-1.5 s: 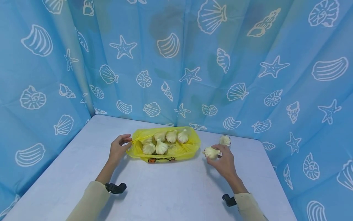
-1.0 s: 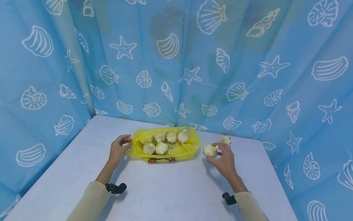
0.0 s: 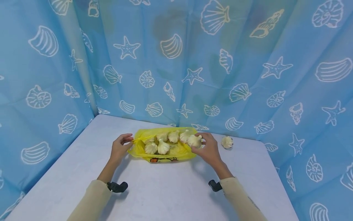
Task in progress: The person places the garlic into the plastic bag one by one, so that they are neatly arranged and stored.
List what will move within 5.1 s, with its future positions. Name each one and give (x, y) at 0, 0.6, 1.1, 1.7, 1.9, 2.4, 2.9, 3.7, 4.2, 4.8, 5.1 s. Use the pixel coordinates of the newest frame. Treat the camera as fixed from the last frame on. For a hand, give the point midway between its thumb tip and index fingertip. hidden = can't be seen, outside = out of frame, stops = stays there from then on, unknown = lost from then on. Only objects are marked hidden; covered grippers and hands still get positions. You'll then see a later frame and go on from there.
white garlic bulb: (194, 142) (179, 144) (176, 147) stops
right hand: (195, 140) (181, 142) (178, 146) (177, 147) (177, 148) (176, 147) (178, 144) (191, 137) (212, 129) (232, 133) (234, 137)

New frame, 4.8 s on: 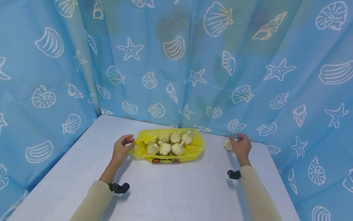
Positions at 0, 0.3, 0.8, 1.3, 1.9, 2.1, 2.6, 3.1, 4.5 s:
white garlic bulb: (228, 144) (229, 144) (229, 144) (228, 144) (226, 146) (226, 146) (225, 146) (223, 141) (189, 146)
right hand: (235, 135) (236, 139) (239, 141) (235, 141) (225, 144) (226, 144) (225, 144) (222, 139) (190, 143)

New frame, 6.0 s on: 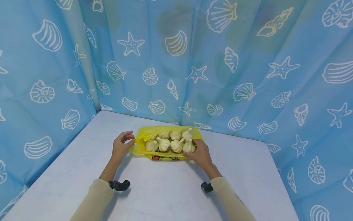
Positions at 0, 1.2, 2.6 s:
right hand: (190, 145) (198, 145) unknown

